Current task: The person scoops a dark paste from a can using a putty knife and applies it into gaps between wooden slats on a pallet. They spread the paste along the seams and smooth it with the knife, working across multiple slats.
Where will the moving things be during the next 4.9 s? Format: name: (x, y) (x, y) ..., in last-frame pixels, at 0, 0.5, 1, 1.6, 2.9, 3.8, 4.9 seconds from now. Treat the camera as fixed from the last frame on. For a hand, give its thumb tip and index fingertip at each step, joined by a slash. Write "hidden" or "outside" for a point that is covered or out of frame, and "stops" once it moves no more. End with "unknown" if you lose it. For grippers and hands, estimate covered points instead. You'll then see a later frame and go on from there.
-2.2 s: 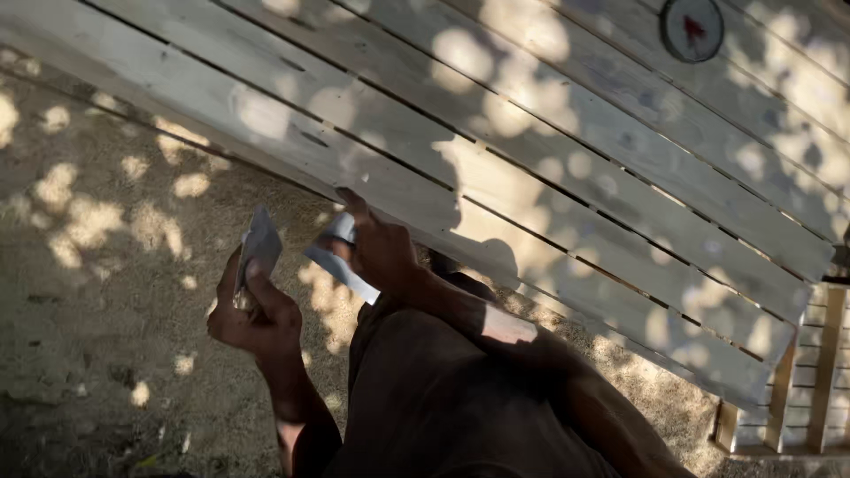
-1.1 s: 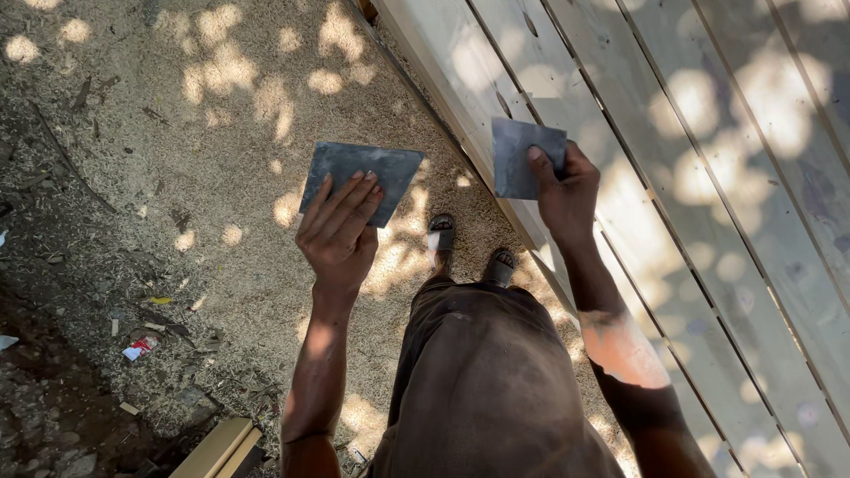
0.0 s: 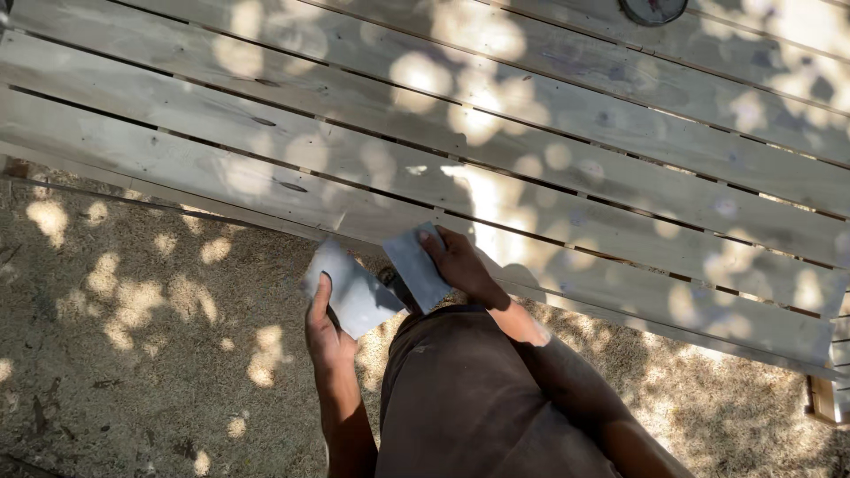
large metal scraper plate: (352, 288) (486, 304) (375, 218) (299, 166) (409, 108) (509, 51) (530, 97)
small metal scraper plate: (417, 267) (493, 255) (362, 173) (290, 124) (413, 67) (517, 13) (558, 83)
open blue can of paste: hidden hidden outside outside (539, 91) (551, 97) (561, 142)
flat wooden stirring stick: hidden hidden outside outside (582, 56) (594, 108) (545, 172)
left hand: (324, 284)/(335, 274) (466, 296)/(467, 295) (345, 204)/(361, 209) (264, 141)/(287, 151) (388, 96)/(395, 95) (482, 37)/(490, 39) (527, 101)/(536, 89)
right hand: (423, 236)/(417, 242) (504, 252)/(486, 266) (418, 57)/(402, 71) outside (594, 85)/(621, 76) (597, 123)/(597, 107) (535, 220)/(541, 186)

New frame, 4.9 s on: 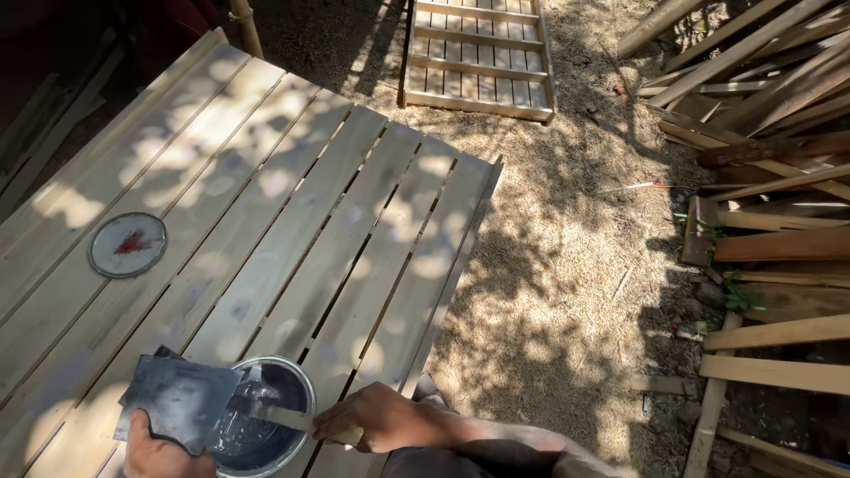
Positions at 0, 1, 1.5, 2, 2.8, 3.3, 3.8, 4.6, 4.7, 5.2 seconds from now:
large metal scraper plate: (179, 402) (195, 359) (159, 350) (185, 281) (170, 302) (175, 304) (197, 298) (227, 289) (228, 290) (222, 295)
small metal scraper plate: (166, 355) (190, 312) (153, 296) (125, 280) hidden hidden hidden hidden hidden hidden
open blue can of paste: (258, 417) (270, 373) (230, 361) (226, 351) (194, 356) (204, 357) (217, 351) (235, 344) (236, 343) (230, 349)
flat wooden stirring stick: (295, 420) (290, 413) (271, 384) (235, 344) (207, 367) (252, 360) (269, 329) (288, 315) stops
left hand: (184, 415)/(169, 385) (164, 355)/(178, 345) (165, 380)/(180, 376) (135, 275)/(153, 280) (101, 309)/(120, 306) (129, 361)/(121, 314) unknown
right hand: (355, 446)/(313, 441) (325, 417)/(282, 407) (288, 391)/(248, 387) (262, 359)/(225, 361) (251, 369)/(213, 379) (279, 356)/(243, 362) (277, 341)/(252, 345) (291, 321)/(271, 322) (281, 325)/(260, 328) (293, 316)/(280, 313)

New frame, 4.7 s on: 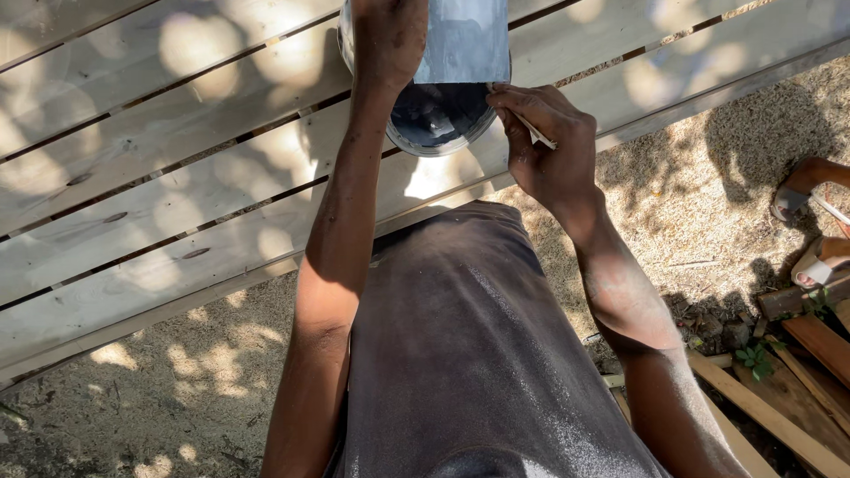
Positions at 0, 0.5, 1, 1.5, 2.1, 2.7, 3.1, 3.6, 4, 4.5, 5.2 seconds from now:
large metal scraper plate: (462, 35) (462, 35) (459, 34) (463, 40) outside (233, 44) (294, 25) (315, 35) (295, 37) outside outside
small metal scraper plate: hidden hidden hidden hidden outside (124, 14) (159, 30) (203, 49) (235, 63) (221, 37) hidden
open blue can of paste: (438, 100) (438, 102) (444, 103) (450, 108) (416, 82) (382, 77) (382, 77) (382, 77) (382, 77) (382, 77) (405, 77)
flat wooden stirring stick: (521, 118) (514, 119) (518, 119) (507, 124) (512, 127) (559, 120) (554, 83) (502, 209) (459, 224) (579, 189) (443, 188)
left hand: outside/(415, 25) outside/(413, 30) outside/(419, 33) outside/(423, 35) outside (178, 52)/(198, 23) (250, 39)/(280, 47) (262, 31)/(298, 66) (254, 29)/(294, 52) (240, 11)/(275, 24) outside/(293, 11)
right hand: (506, 117)/(490, 104) (513, 117)/(504, 104) (534, 114)/(532, 107) (525, 125)/(515, 127) (588, 162)/(569, 156) (665, 165)/(639, 154) (683, 150)/(650, 137) (562, 255)/(552, 243) (546, 290)/(505, 272) (642, 241)/(637, 220) (504, 244)/(465, 206)

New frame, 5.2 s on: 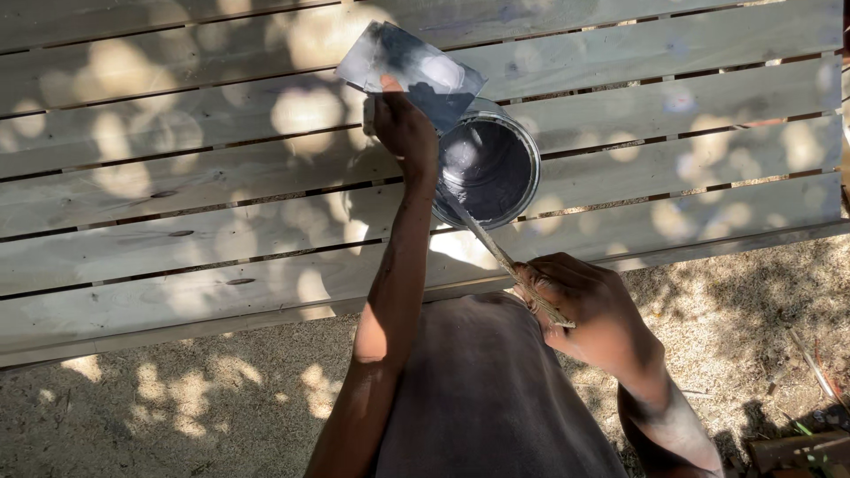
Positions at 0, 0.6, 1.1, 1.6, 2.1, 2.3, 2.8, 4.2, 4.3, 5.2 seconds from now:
large metal scraper plate: (414, 77) (453, 97) (458, 105) (479, 115) (484, 98) (469, 70) (389, 77) (406, 97) (409, 98) (369, 95)
small metal scraper plate: hidden hidden hidden (419, 74) (415, 56) (397, 33) hidden (341, 108) (338, 107) (314, 96)
open blue can of paste: (481, 165) (492, 186) (496, 188) (503, 191) (497, 182) (491, 165) (482, 141) stops
flat wooden stirring stick: (502, 256) (509, 213) (508, 229) (551, 215) (525, 221) (547, 223) (577, 219) (502, 271) (503, 272) (543, 148)
left hand: (387, 81)/(401, 97) (428, 94)/(437, 134) (427, 100)/(441, 135) (443, 105)/(461, 132) (443, 87)/(458, 96) (424, 70)/(445, 59) (352, 84)/(369, 65) (369, 99)/(407, 117) (373, 99)/(408, 115) (334, 126)/(335, 101)
right hand: (543, 314)/(520, 275) (526, 259)/(510, 222) (538, 262)/(521, 233) (569, 225)/(553, 218) (558, 249)/(542, 238) (590, 266)/(567, 259) (646, 290)/(632, 280) (562, 378)/(534, 342) (573, 385)/(537, 349) (563, 170)/(577, 155)

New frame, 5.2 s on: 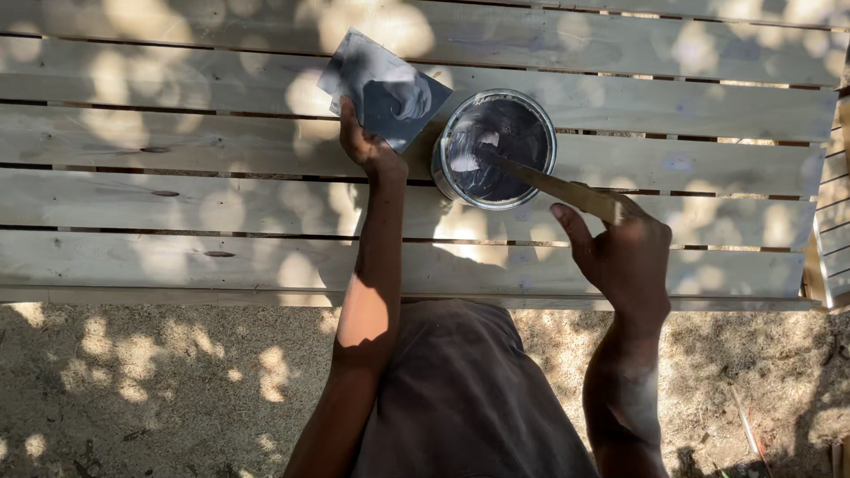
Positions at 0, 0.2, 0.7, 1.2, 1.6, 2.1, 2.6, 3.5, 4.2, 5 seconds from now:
large metal scraper plate: (386, 92) (399, 91) (485, 81) (505, 98) (502, 155) (478, 170) (425, 125) (423, 141) (429, 89) (423, 158)
small metal scraper plate: (331, 82) (348, 84) (409, 63) (475, 41) (494, 81) (487, 97) outside outside (481, 50) (450, 189)
open blue can of paste: (494, 149) (494, 149) (533, 163) (694, 100) stops
flat wooden stirring stick: (554, 186) (544, 186) (588, 198) (736, 160) stops
left hand: (346, 118)/(351, 91) (358, 105)/(372, 81) (451, 85)/(468, 70) (457, 107)/(468, 92) (476, 119)/(493, 119) (454, 150)/(459, 134) (399, 113)/(408, 117) (384, 132)/(400, 127) (393, 81)/(412, 79) (389, 144)/(409, 162)
right hand: (569, 212)/(585, 200) (517, 223)/(543, 173) (516, 205)/(552, 166) (598, 171)/(635, 168) (551, 76)/(516, 94) (508, 77)/(513, 86) outside outside (503, 70)/(472, 48) (474, 189)/(471, 184)

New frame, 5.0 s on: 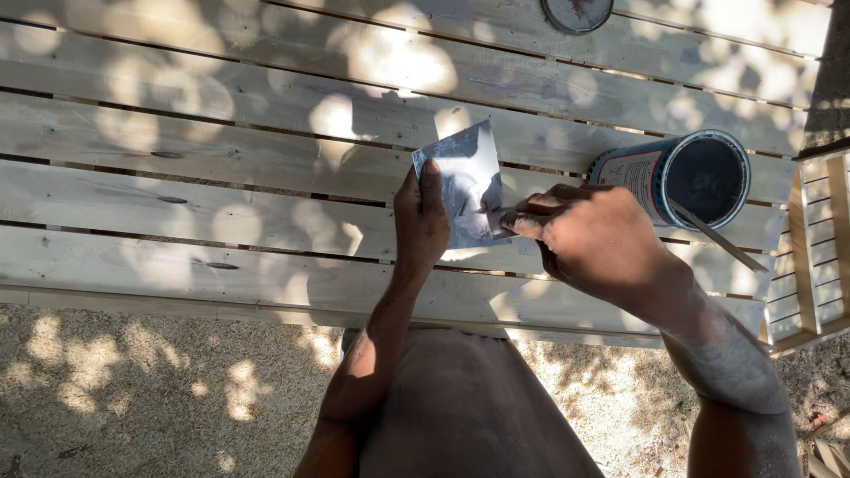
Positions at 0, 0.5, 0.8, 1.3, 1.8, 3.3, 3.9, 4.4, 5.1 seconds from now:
large metal scraper plate: (465, 186) (453, 229) (453, 237) (452, 241) (452, 219) (460, 218) (469, 226) stops
small metal scraper plate: (505, 222) (491, 273) (480, 255) (489, 250) (492, 264) (490, 256) (491, 249) (501, 261) (483, 257)
left hand: (434, 167)/(446, 187) (422, 202)/(437, 216) (420, 207)/(437, 221) (420, 207)/(440, 220) (422, 193)/(440, 210) (422, 182)/(442, 205) (433, 187)/(445, 214) (432, 189)/(442, 217) (436, 191)/(449, 215)
right hand: (532, 226)/(527, 219) (517, 278)/(537, 282) (515, 274)/(503, 274) (520, 269)/(510, 263) (524, 273)/(500, 265) (529, 279)/(522, 265) (541, 262)/(526, 239) (537, 276)/(530, 247) (511, 270)/(519, 264)

